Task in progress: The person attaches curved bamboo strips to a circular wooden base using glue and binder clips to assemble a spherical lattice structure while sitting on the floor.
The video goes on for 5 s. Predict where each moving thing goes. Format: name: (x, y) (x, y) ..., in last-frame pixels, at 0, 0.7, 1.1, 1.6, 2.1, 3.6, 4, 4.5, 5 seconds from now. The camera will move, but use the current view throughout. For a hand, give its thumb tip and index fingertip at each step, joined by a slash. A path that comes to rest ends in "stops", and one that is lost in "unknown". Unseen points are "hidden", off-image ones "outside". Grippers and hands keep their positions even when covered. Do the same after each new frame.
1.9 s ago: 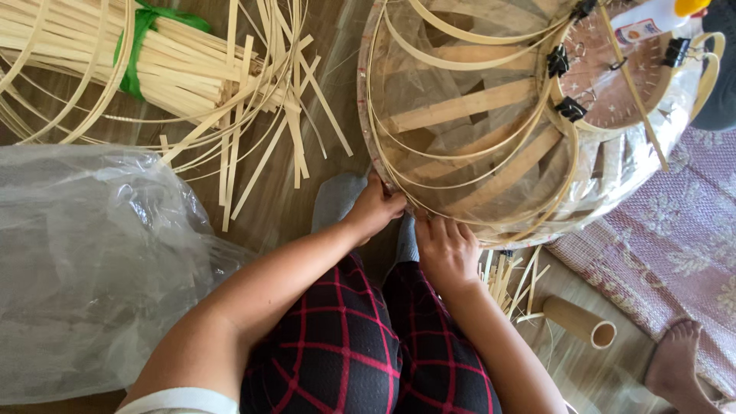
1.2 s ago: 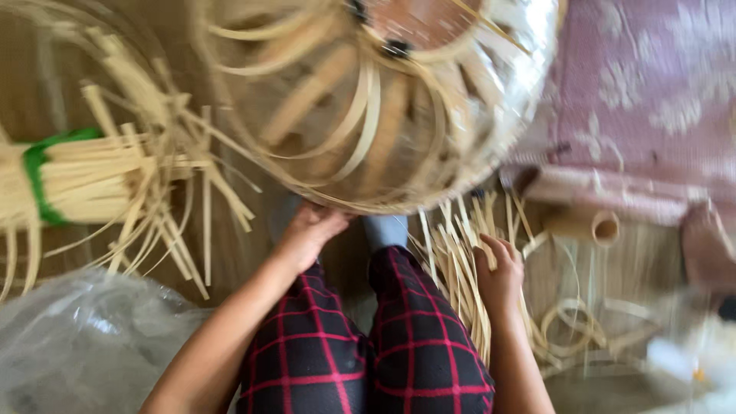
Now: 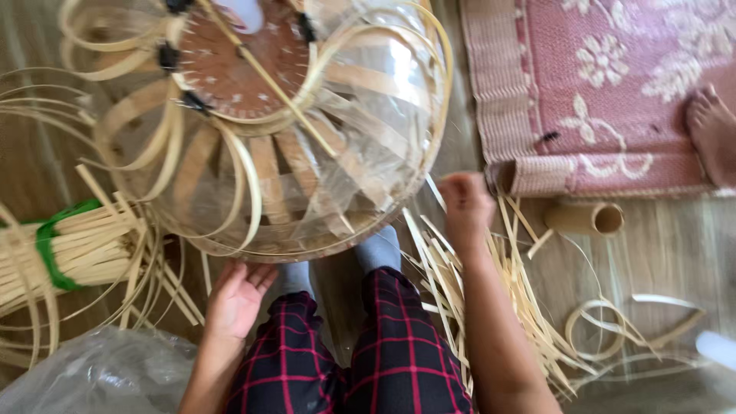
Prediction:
round bamboo lattice frame on mold: (265, 109) (261, 104) (247, 101) (247, 120) (259, 107) stops
pair of flat bamboo strips: hidden (456, 212) (460, 222) (466, 240) (475, 268) (372, 239) (355, 241) (356, 205) (353, 200)
left hand: (240, 265)/(244, 249) (240, 269)/(247, 250) (244, 268)/(251, 259) (243, 276)/(241, 250) (296, 283)/(306, 274) (222, 235)/(227, 243) (238, 212)/(236, 224) (342, 234)/(320, 182) (341, 216)/(296, 156)
right hand: (445, 184)/(451, 182) (456, 155)/(458, 162) (421, 103)/(423, 84) (431, 151)/(434, 143) (368, 263)/(361, 246) (496, 262)/(503, 216) (442, 288)/(415, 246) (394, 239)/(377, 204) (396, 237)/(380, 203)

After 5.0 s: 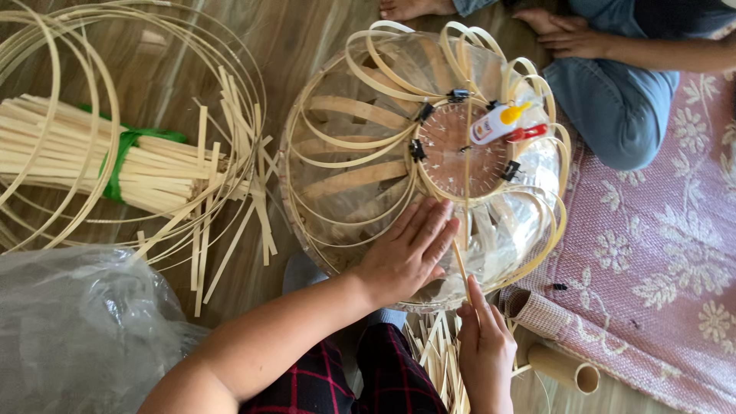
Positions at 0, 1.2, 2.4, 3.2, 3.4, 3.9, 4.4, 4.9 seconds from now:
round bamboo lattice frame on mold: (425, 167) (429, 172) (422, 182) (415, 173) (420, 174) stops
white glue bottle with yellow cap: (496, 123) (496, 123) (500, 128) (463, 249) (460, 250) (463, 246) (460, 243) (462, 239)
pair of flat bamboo strips: (462, 267) (470, 300) (466, 294) hidden hidden hidden hidden hidden
right hand: (472, 310)/(474, 279) (488, 258)/(488, 244) (488, 135)/(524, 108) (451, 256)/(482, 236) (454, 252)/(480, 235) (453, 249)/(481, 233) (450, 246)/(479, 228) (453, 243)/(479, 229)

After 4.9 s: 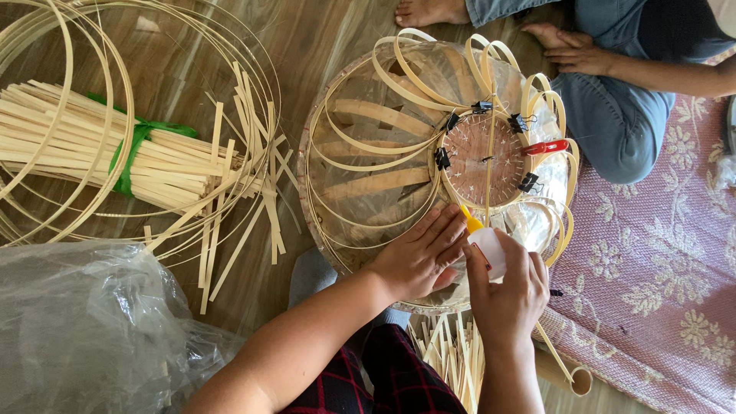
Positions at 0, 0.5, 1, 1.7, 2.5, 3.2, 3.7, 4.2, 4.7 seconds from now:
white glue bottle with yellow cap: (485, 246) (537, 216) (475, 142) (477, 136) stops
black binder clip: (528, 182) (528, 182) hidden hidden (455, 185) (448, 186) stops
pair of flat bamboo strips: hidden (478, 299) (471, 278) (478, 298) (477, 289) (478, 290) (466, 312) (467, 298) (476, 265)
left hand: (455, 272)/(465, 231) (452, 270)/(470, 228) (449, 273)/(467, 233) (450, 272)/(469, 230) (459, 271)/(472, 226) (461, 269)/(475, 227) (459, 262)/(474, 237) (446, 281)/(473, 254) (331, 247)/(327, 230)
right hand: (470, 249)/(497, 236) (514, 223)/(535, 206) (455, 160)/(491, 133) (539, 179)/(549, 195) (462, 191)/(473, 185) (479, 222)/(496, 199) (466, 399)/(476, 364) (413, 390)/(405, 375) (374, 278)/(358, 261)

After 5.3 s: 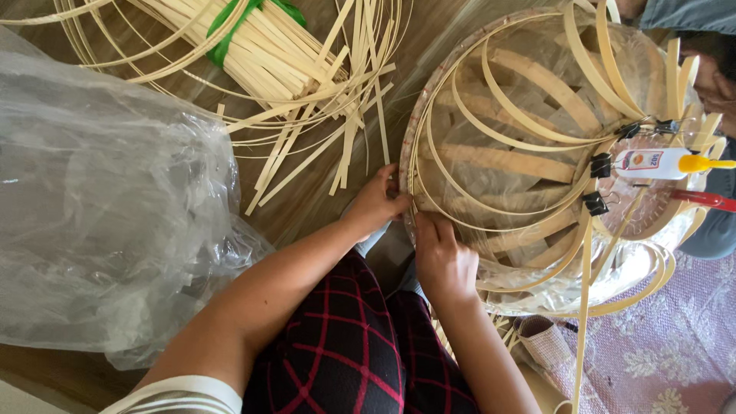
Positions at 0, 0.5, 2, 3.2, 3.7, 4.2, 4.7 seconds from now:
round bamboo lattice frame on mold: (558, 159) (559, 162) (558, 167) (553, 162) (550, 160) (554, 167) (556, 183)
left hand: (410, 199)/(399, 166) (409, 195)/(407, 169) (414, 209)/(407, 180) (409, 213)/(407, 178) (413, 217)/(402, 177) (409, 191)/(403, 170) (401, 190)/(400, 170)
right hand: (422, 232)/(421, 220) (421, 231)/(420, 216) (440, 273)/(439, 256) (433, 255)/(430, 233) (425, 259)/(423, 233) (429, 254)/(427, 227) (556, 289)/(574, 286)

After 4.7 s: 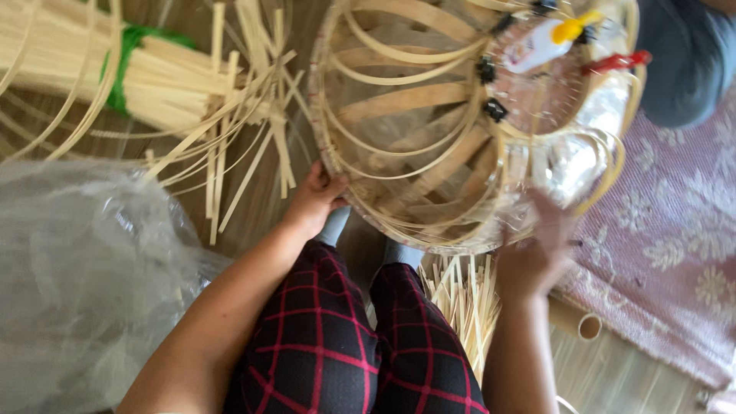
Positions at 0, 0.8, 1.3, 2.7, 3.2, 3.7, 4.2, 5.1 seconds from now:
round bamboo lattice frame on mold: (477, 109) (491, 103) (496, 117) (475, 111) stops
pair of flat bamboo strips: (471, 205) (481, 198) (444, 201) (428, 191) (450, 181) stops
pair of flat bamboo strips: hidden hidden hidden hidden (496, 315) (502, 274) (468, 282) (460, 294)
left hand: (344, 177)/(339, 158) (332, 158)/(341, 148) (317, 151)/(311, 133) (307, 166)/(308, 152) (276, 182)/(278, 167) (423, 224)/(434, 198) (490, 239)/(489, 237) (456, 220)/(459, 215)
right hand: (506, 213)/(520, 204) (534, 209)/(576, 195) (488, 196)/(523, 166) (454, 323)/(467, 324) (489, 332)/(493, 333) (489, 330)/(484, 323) (484, 330)/(481, 319) (472, 291)/(468, 285)

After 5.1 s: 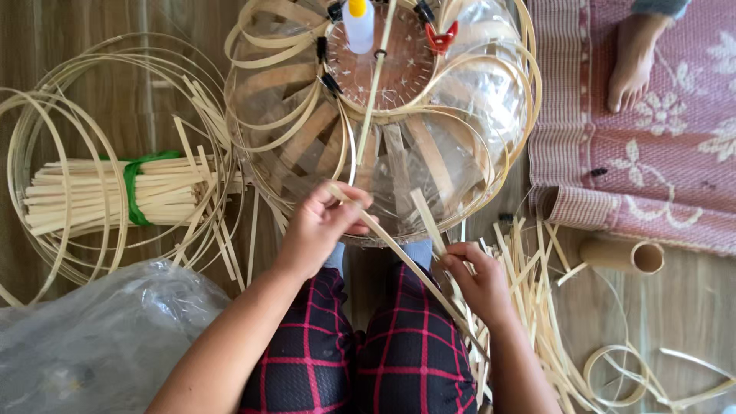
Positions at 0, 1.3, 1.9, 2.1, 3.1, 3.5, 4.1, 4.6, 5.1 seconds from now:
round bamboo lattice frame on mold: (379, 98) (379, 98) (379, 98) (379, 98) (364, 105) stops
pair of flat bamboo strips: (414, 267) (414, 246) (426, 234) (417, 227) (436, 206) (438, 210) (451, 190) (446, 191) (440, 197)
left hand: (358, 205)/(363, 198) (382, 208)/(381, 195) (333, 180)/(337, 176) (375, 195)/(373, 189) (420, 220)/(404, 164) (415, 211)/(411, 162) (417, 209)/(410, 162) (412, 204)/(404, 164) (404, 196)/(401, 163)
right hand: (444, 258)/(441, 254) (403, 243)/(401, 217) (569, 249)/(568, 244) (450, 274)/(448, 243) (438, 223)/(440, 193) (434, 222)/(437, 192) (479, 190)/(479, 177) (450, 175)/(439, 155) (434, 166)/(422, 146)

